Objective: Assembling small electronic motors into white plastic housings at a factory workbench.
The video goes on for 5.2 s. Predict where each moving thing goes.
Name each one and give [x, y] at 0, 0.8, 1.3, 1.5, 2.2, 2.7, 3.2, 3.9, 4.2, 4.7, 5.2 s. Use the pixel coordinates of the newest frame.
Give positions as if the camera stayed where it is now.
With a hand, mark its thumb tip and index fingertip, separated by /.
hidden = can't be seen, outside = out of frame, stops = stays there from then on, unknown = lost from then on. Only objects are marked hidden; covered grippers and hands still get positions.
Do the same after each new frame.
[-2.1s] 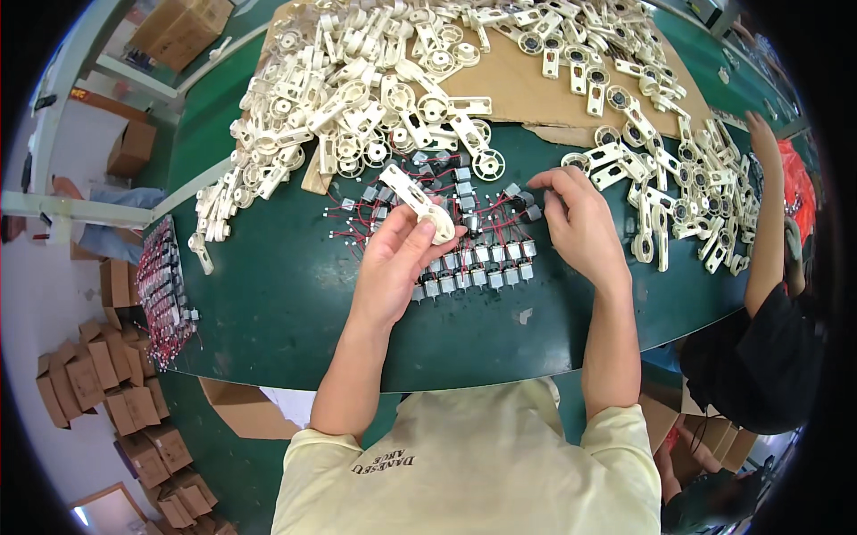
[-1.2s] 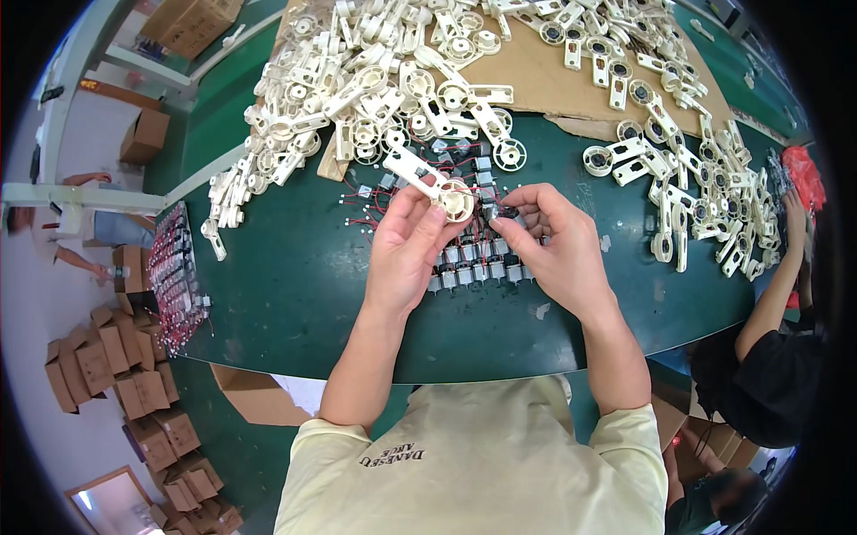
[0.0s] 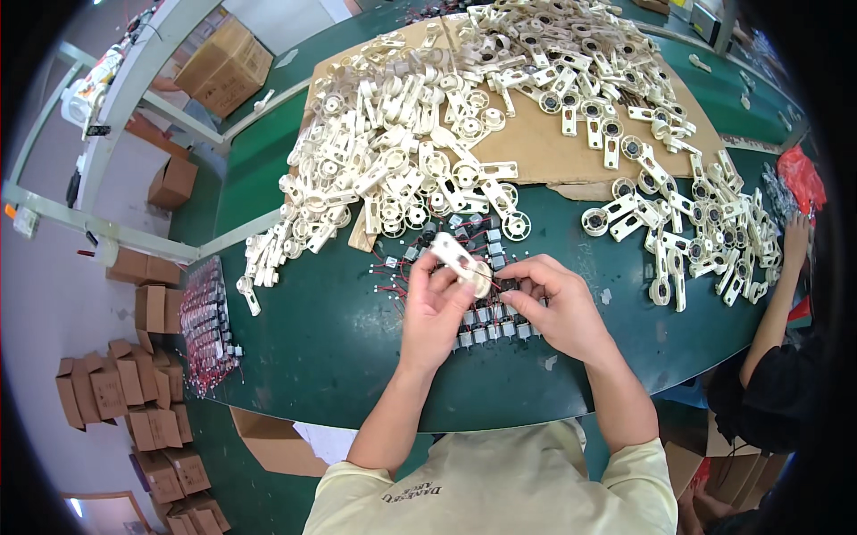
white plastic housing: [462, 265] [474, 268] [467, 272] [467, 275] [486, 257] [496, 261] [493, 263] [590, 201] [574, 201] stops
white plastic housing: [506, 210] [506, 210] [506, 210] [506, 210] [506, 210] [506, 210] [506, 210] [506, 210] [492, 190] [451, 259] [481, 270]
small wired motor: [510, 285] [485, 291] [481, 293] [481, 297] [496, 281] [503, 284] [500, 289] [558, 237] [580, 217] stops
left hand: [469, 282]/[451, 252] [488, 295]/[485, 271] [487, 300]/[486, 273] [482, 300]/[483, 276] [492, 291]/[486, 267] [498, 299]/[490, 273] [492, 299]/[484, 275] [515, 217]/[485, 222] [517, 207]/[491, 194] [467, 248]/[460, 249] [479, 273]/[491, 246]
right hand: [509, 300]/[505, 277] [507, 297]/[500, 279] [504, 298]/[498, 276] [500, 303]/[497, 282] [508, 277]/[502, 263] [505, 280]/[505, 270] [502, 289]/[498, 271] [581, 238]/[583, 223] [556, 277]/[560, 262] [555, 255]/[555, 254] [557, 251]/[557, 258]

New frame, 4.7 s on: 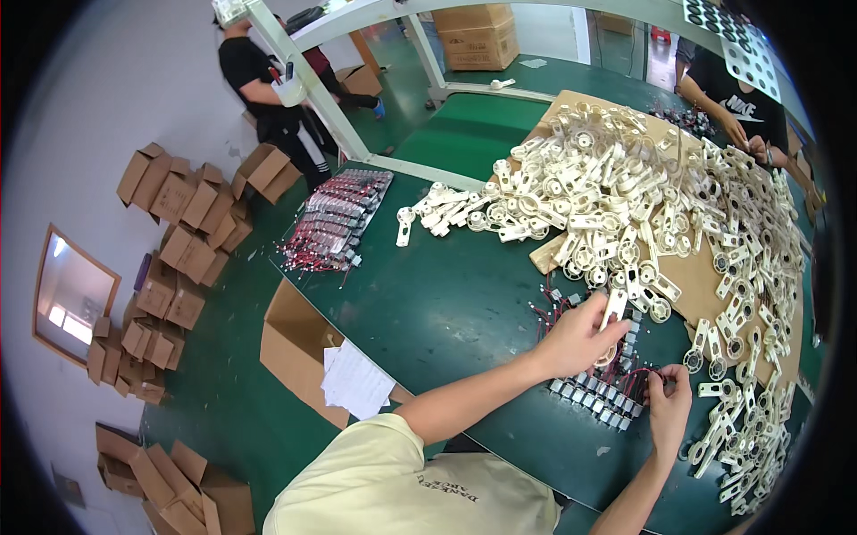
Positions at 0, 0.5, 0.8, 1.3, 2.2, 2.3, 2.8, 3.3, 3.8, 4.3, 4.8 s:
white plastic housing: [612, 325] [618, 347] [603, 389] [610, 345] [591, 355] [592, 354] [600, 354] [610, 373] [622, 362] [608, 342] [625, 349]
small wired motor: [666, 384] [661, 386] [658, 388] [652, 390] [644, 388] [644, 388] [658, 394] [639, 394] [636, 399] [632, 397] [627, 396]
left hand: [623, 325]/[614, 322] [612, 348]/[629, 336] [585, 394]/[606, 395] [596, 343]/[607, 330] [588, 336]/[601, 339] [589, 338]/[603, 339] [601, 347]/[613, 349] [603, 371]/[619, 377] [609, 375]/[622, 353] [594, 327]/[607, 322] [609, 364]/[618, 349]
right hand: [657, 374]/[656, 374] [664, 372]/[660, 377] [666, 368]/[662, 372] [659, 383]/[655, 383] [654, 374]/[650, 373] [654, 373]/[649, 369] [656, 380]/[656, 372] [622, 374]/[626, 361] [620, 379]/[626, 373] [650, 376]/[662, 360] [616, 376]/[625, 373]

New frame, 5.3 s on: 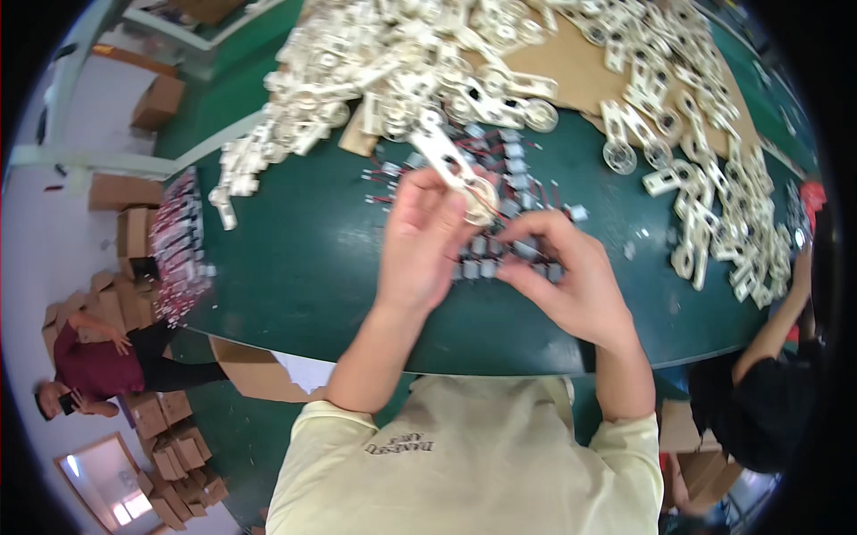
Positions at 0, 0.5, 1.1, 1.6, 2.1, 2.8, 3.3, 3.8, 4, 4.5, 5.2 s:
white plastic housing: [455, 174] [484, 182] [514, 198] [496, 188] [502, 198] [542, 208] [530, 194] [660, 140] stops
white plastic housing: [520, 84] [520, 84] [520, 84] [520, 84] [520, 84] [520, 84] [520, 84] [522, 89] [508, 95] [465, 175] [487, 189]
small wired motor: [526, 249] [571, 220] [531, 222] [512, 218] [512, 231] [544, 229] [535, 227] [641, 174] [673, 157] stops
left hand: [459, 196]/[456, 173] [484, 203]/[485, 186] [518, 235]/[513, 192] [518, 228]/[517, 188] [518, 234]/[522, 202] [532, 247]/[531, 213] [535, 240]/[529, 212] [508, 100]/[513, 72] [500, 91]/[501, 77] [437, 178]/[446, 182] [478, 197]/[494, 184]
right hand: [508, 270]/[513, 237] [555, 226]/[562, 200] [529, 236]/[537, 212] [544, 228]/[541, 210] [538, 235]/[534, 211] [541, 224]/[541, 206] [539, 231]/[539, 202] [638, 173]/[650, 154] [573, 222]/[571, 212] [585, 222]/[594, 222] [561, 208]/[561, 215]

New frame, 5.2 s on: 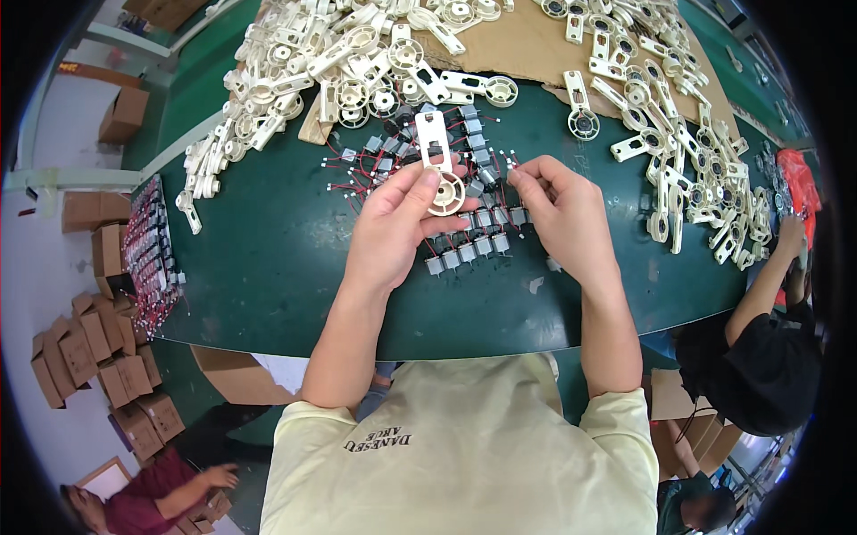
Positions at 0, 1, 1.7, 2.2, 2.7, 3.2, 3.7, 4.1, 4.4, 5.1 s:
white plastic housing: [438, 163] [457, 157] [461, 164] [434, 153] [432, 157] [463, 166] [457, 152] [443, 172] [453, 167] [482, 161]
small wired motor: hidden hidden [519, 202] [520, 200] [512, 206] [495, 187] [476, 190] [467, 198] [469, 200] [490, 195]
left hand: [429, 173]/[446, 159] [443, 176]/[462, 160] [466, 191]/[461, 157] [440, 178]/[432, 153] [447, 184]/[435, 158] [470, 203]/[455, 161] [467, 196]/[465, 167] [467, 198]/[472, 169] [475, 202]/[479, 174] [486, 212]/[477, 176]
right hand: [518, 176]/[520, 184] [502, 186]/[508, 185] [499, 183]/[509, 187] [509, 209]/[500, 178] [502, 217]/[503, 195] [498, 204]/[497, 175] [488, 209]/[488, 179] [495, 199]/[486, 175] [489, 202]/[485, 171] [491, 194]/[488, 171]

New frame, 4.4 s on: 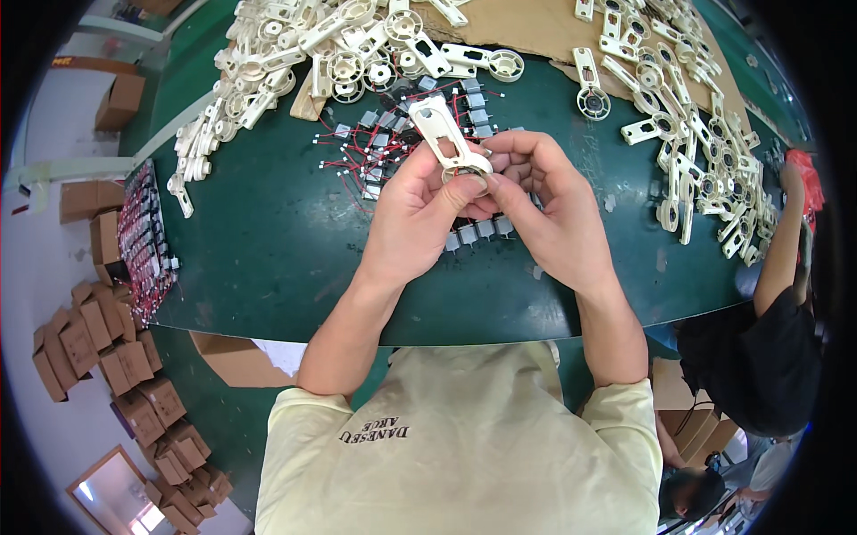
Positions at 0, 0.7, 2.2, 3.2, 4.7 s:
white plastic housing: [451, 144] [482, 138] [615, 92] stops
white plastic housing: [485, 60] [485, 60] [452, 79] [454, 122] [483, 124]
small wired motor: [469, 179] [493, 174] hidden hidden hidden
small wired motor: hidden hidden [565, 201] [529, 181] [500, 164]
left hand: [476, 181]/[480, 152] [487, 193]/[477, 154] [454, 122]/[421, 80] [443, 146]/[458, 119] [482, 177]/[479, 141]
right hand: [490, 181]/[486, 148] [493, 173]/[490, 148] [563, 204]/[566, 205] [494, 174]/[500, 176] [507, 177]/[511, 155]

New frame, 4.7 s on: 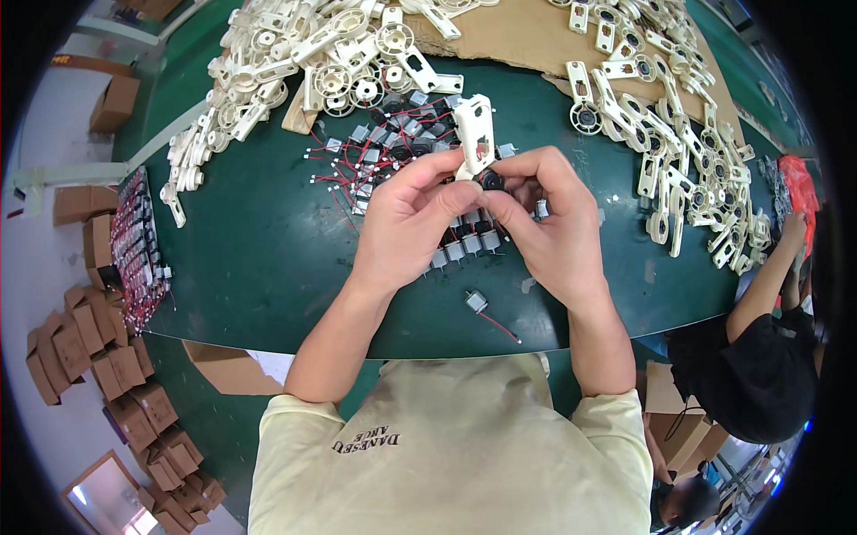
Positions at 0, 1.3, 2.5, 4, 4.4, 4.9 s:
white plastic housing: [475, 140] [449, 145] [473, 152] [630, 106] stops
white plastic housing: [408, 58] [408, 58] [408, 58] [412, 60] [417, 32] [413, 124]
small wired motor: [491, 181] [467, 180] [494, 182] hidden hidden hidden
small wired motor: [475, 302] [475, 302] [475, 302] [470, 292] [565, 165] [494, 192]
left hand: [473, 193]/[471, 157] [477, 196]/[473, 149] [484, 203]/[475, 166] [373, 71]/[385, 51] [405, 54]/[383, 17] [373, 141]/[423, 116]
right hand: [498, 193]/[503, 171] [493, 191]/[491, 161] [497, 177]/[498, 160] [474, 285]/[450, 253] [552, 155]/[541, 145] [483, 196]/[486, 176]

